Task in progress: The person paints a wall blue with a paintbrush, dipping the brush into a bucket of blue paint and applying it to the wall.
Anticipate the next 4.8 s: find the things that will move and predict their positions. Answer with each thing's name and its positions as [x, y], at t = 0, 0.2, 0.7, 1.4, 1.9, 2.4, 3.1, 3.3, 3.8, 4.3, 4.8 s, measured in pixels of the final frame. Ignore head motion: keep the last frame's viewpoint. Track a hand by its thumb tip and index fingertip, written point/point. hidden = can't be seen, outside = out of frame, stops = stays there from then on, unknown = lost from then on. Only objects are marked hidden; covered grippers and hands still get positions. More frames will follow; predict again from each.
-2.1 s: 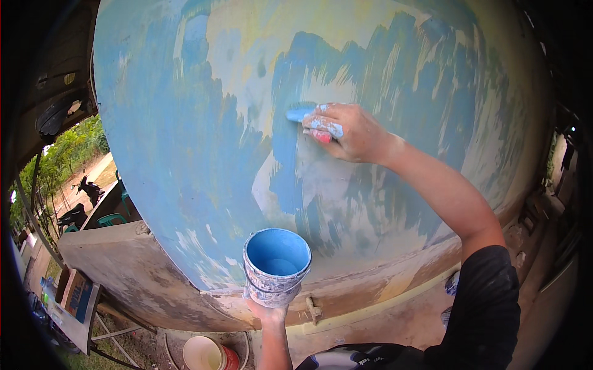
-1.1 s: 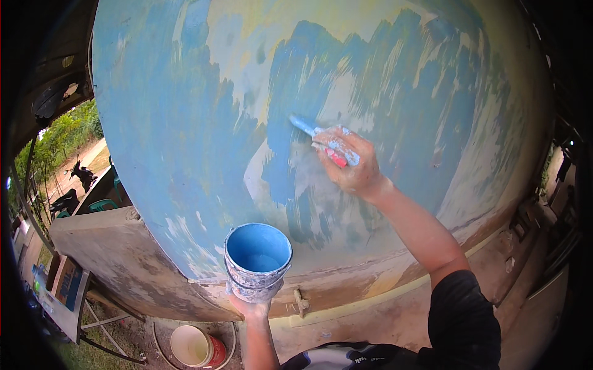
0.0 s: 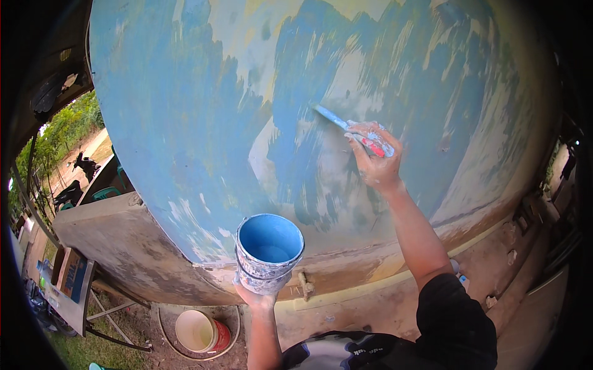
small paint-spattered bucket of blue paint: [268, 253] [274, 252] [275, 254] [271, 254] [273, 257] [288, 258] [282, 269] [270, 273] [244, 270] [235, 269] [234, 265]
blue paint-covered paintbrush: [350, 129] [351, 137] [357, 178] [364, 146] [367, 150] [372, 140] [348, 175] [336, 195] [307, 193] [290, 236] [341, 217]
left hand: [235, 271]/[250, 252] [244, 267]/[257, 249] [246, 270]/[259, 251] [243, 273]/[257, 251] [245, 280]/[259, 257] [259, 278]/[270, 257] [257, 290]/[270, 268] [246, 293]/[258, 271] [218, 292]/[231, 270] [210, 289]/[224, 269] [214, 277]/[223, 263]
right hand: [350, 139]/[353, 130] [354, 144]/[355, 138] [360, 188]/[359, 178] [361, 167]/[359, 153] [366, 171]/[365, 157] [376, 143]/[376, 138] [350, 188]/[351, 175] [337, 214]/[336, 202] [311, 216]/[304, 203] [293, 251]/[288, 246] [354, 222]/[355, 218]

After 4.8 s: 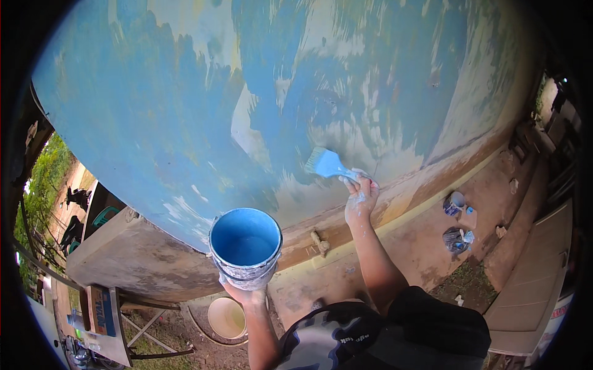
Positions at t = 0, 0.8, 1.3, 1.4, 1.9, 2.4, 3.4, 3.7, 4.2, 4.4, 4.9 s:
small paint-spattered bucket of blue paint: [246, 248] [292, 241] [284, 246] [283, 245] [285, 249] [301, 238] [277, 253] [269, 257] [246, 251] [239, 252] [234, 252]
blue paint-covered paintbrush: [341, 170] [361, 179] [351, 188] [343, 185] [364, 189] [375, 206] [329, 178] [350, 209] [310, 182] [316, 221] [265, 149]
left hand: [230, 266]/[234, 249] [266, 243]/[285, 233] [268, 257]/[285, 242] [268, 255]/[286, 240] [264, 265]/[281, 246] [277, 253]/[296, 232] [259, 273]/[275, 252] [248, 278]/[263, 255] [223, 272]/[236, 249] [216, 273]/[227, 250] [209, 269]/[223, 249]
right hand: [356, 173]/[355, 169] [365, 187]/[363, 184] [352, 197]/[351, 197] [350, 195]/[348, 193] [364, 195]/[363, 196] [374, 206]/[373, 209] [338, 188]/[337, 190] [348, 210]/[347, 217] [314, 190]/[314, 198] [316, 223]/[315, 231] [269, 163]/[270, 170]

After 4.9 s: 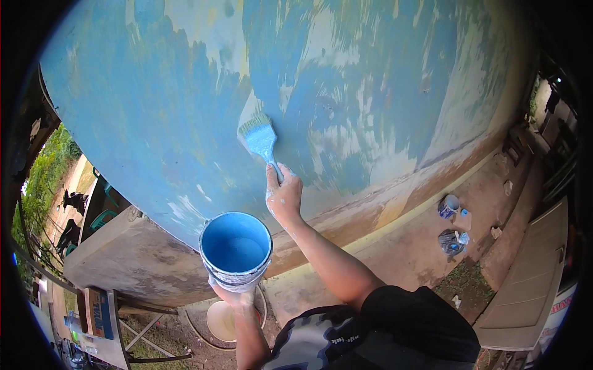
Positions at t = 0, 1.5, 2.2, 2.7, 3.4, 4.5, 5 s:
small paint-spattered bucket of blue paint: [235, 252] [233, 237] [243, 233] [260, 221] [265, 212] [235, 234] [224, 249]
blue paint-covered paintbrush: [267, 153] [280, 178] [298, 167] outside outside hidden [236, 97]
left hand: [211, 269]/[224, 249] [211, 258]/[225, 235] [222, 252]/[237, 230] [232, 238]/[252, 215] [235, 231]/[249, 209] [211, 257]/[222, 234] [207, 275]/[213, 248]
right hand: [270, 165]/[271, 173] [292, 186]/[285, 169] [315, 175]/[307, 158] [370, 22]/[368, 23] outside [258, 94]/[259, 96] [254, 120]/[245, 103]

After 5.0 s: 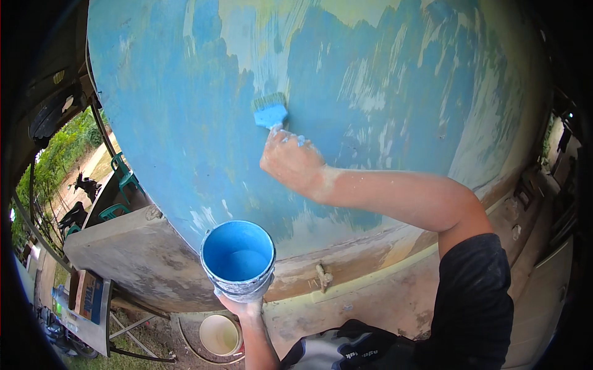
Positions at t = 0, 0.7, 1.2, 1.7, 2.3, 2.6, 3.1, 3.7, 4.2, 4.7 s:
small paint-spattered bucket of blue paint: [238, 260] [227, 279] [236, 279] [296, 270] [309, 264] [298, 264] [281, 268] [288, 274] [291, 264] [257, 276]
blue paint-covered paintbrush: [276, 128] [298, 169] [315, 253] [348, 243] [336, 255] [330, 253] [311, 253] [312, 263] [344, 244] [303, 259]
left hand: [218, 280]/[228, 257] [210, 298]/[222, 278] [210, 292]/[226, 275] [260, 274]/[274, 260] [267, 260]/[280, 241] [255, 264]/[264, 243] [246, 276]/[257, 262] [256, 279]/[269, 268] [262, 267]/[275, 258] [229, 279]/[245, 269]
right hand: [288, 150]/[283, 134] [301, 179]/[305, 186] [312, 256]/[312, 265] [355, 253]/[358, 250] [343, 259]/[351, 258] [338, 256]/[347, 256] [324, 262]/[325, 253] [319, 271]/[324, 270] [348, 253]/[344, 256] [307, 269]/[309, 264]

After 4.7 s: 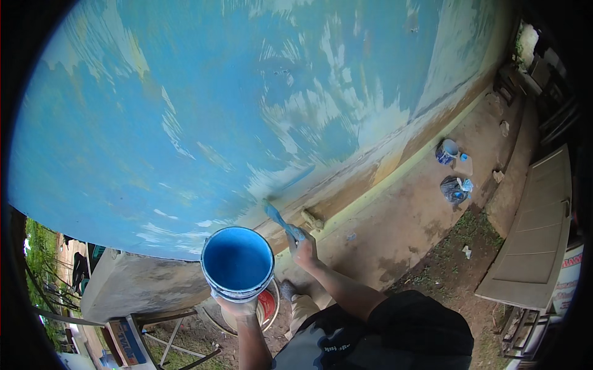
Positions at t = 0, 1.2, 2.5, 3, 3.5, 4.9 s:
small paint-spattered bucket of blue paint: [238, 264] [241, 269] [226, 264] [218, 271] [217, 274] [225, 257]
blue paint-covered paintbrush: [280, 221] [315, 176] [291, 194] [298, 211] [272, 208] [287, 186]
left hand: [211, 281]/[223, 261] [218, 286]/[224, 266] [203, 284]/[214, 262] [201, 289]/[212, 268] [200, 290]/[211, 268] [205, 270]/[222, 250]
right hand: [289, 231]/[289, 224] [321, 183]/[322, 191] [294, 201]/[294, 208] [299, 214]/[301, 222] [277, 216]/[281, 222] [294, 193]/[301, 200]

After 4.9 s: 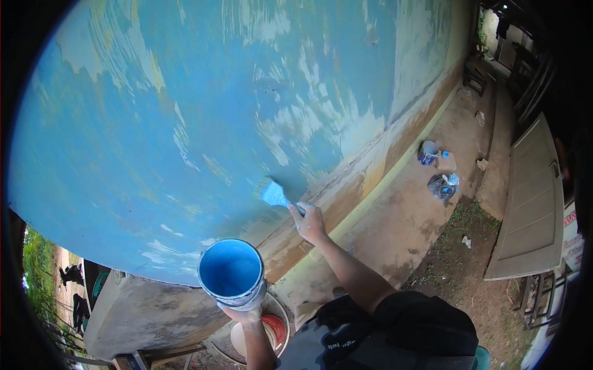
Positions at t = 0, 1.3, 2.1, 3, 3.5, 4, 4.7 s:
small paint-spattered bucket of blue paint: [232, 274] [270, 256] [265, 265] [298, 211] [327, 171] [323, 182] [325, 197]
blue paint-covered paintbrush: [282, 200] [291, 188] [303, 145] [349, 138] [381, 139] [372, 149] [362, 166]
left hand: [213, 289]/[228, 267] [251, 278]/[257, 254] [248, 288]/[256, 257] [266, 234]/[274, 211] [287, 192]/[285, 163] [283, 205]/[279, 175] [290, 217]/[303, 194]
right hand: [289, 204]/[297, 212] [302, 190]/[308, 200] [315, 148]/[322, 162] [355, 142]/[362, 152] [397, 139]/[400, 135] [386, 150]/[391, 146] [379, 174]/[378, 179]

